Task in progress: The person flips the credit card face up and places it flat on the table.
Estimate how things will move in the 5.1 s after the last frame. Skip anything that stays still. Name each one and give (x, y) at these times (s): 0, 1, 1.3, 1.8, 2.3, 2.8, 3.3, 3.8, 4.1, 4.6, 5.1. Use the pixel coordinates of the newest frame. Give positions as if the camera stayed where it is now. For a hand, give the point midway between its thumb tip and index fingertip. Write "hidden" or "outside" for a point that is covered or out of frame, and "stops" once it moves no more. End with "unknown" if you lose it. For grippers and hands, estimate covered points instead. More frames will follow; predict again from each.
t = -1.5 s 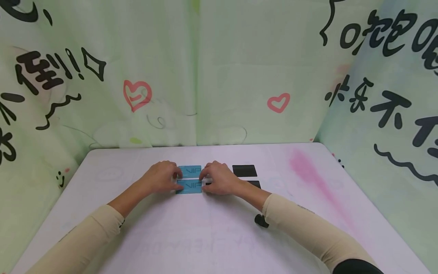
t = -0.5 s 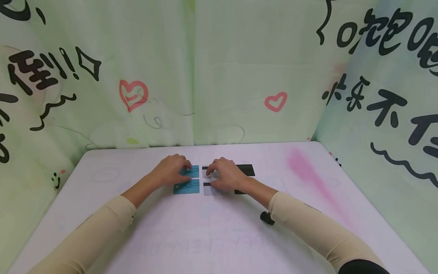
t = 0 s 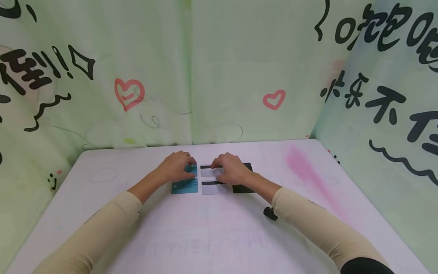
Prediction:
left hand: (202, 170) (210, 169) (211, 170) (211, 171) (211, 170) (210, 170) (210, 168) (210, 168) (210, 168) (213, 167) (216, 167)
right hand: (220, 172) (228, 168) (227, 169) (227, 169) (227, 169) (227, 168) (226, 166) (226, 167) (225, 167) stops

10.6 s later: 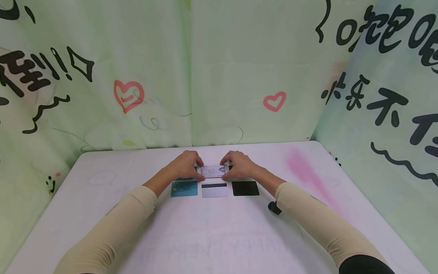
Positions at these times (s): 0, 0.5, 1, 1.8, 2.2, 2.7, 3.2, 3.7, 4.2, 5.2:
left hand: (211, 172) (211, 172) (211, 171) (211, 172) (210, 180) (212, 188) stops
right hand: (227, 171) (227, 170) (227, 170) (227, 171) (226, 176) (229, 187) stops

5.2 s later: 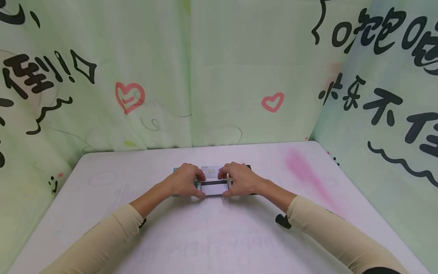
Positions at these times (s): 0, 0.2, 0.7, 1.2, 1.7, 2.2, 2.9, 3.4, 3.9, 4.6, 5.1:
white credit card with black stripe: (214, 187) (215, 187) (217, 187) (219, 187) (218, 183) (216, 181) (215, 179) (217, 177) (217, 180) (215, 184) (215, 185)
right hand: (227, 186) (227, 186) (224, 185) (223, 185) (223, 182) (222, 177) (225, 174) (226, 174) (227, 179) (226, 185) (226, 185)

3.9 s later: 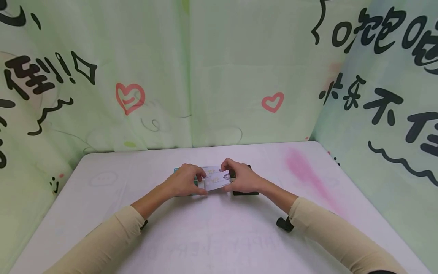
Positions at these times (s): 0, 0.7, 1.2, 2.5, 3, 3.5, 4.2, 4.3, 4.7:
left hand: (213, 185) (210, 187) (210, 186) (217, 180) (227, 174) (236, 168) stops
right hand: (228, 179) (226, 185) (226, 186) (234, 175) (246, 169) (253, 168) stops

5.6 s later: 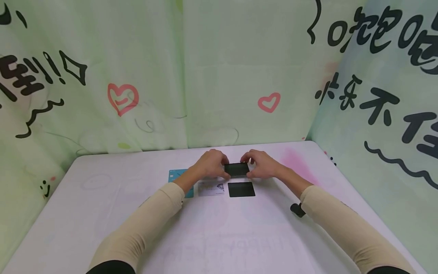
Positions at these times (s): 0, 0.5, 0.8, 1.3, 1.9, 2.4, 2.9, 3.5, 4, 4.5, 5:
black credit card: (237, 169) (237, 169) (237, 169) (239, 169) (240, 169) (240, 169) (239, 165) (240, 162) (240, 161) (240, 162) (240, 165)
right hand: (249, 168) (248, 169) (247, 169) (244, 169) (243, 170) (243, 169) (242, 165) (246, 159) (247, 158) (248, 159) (249, 163)

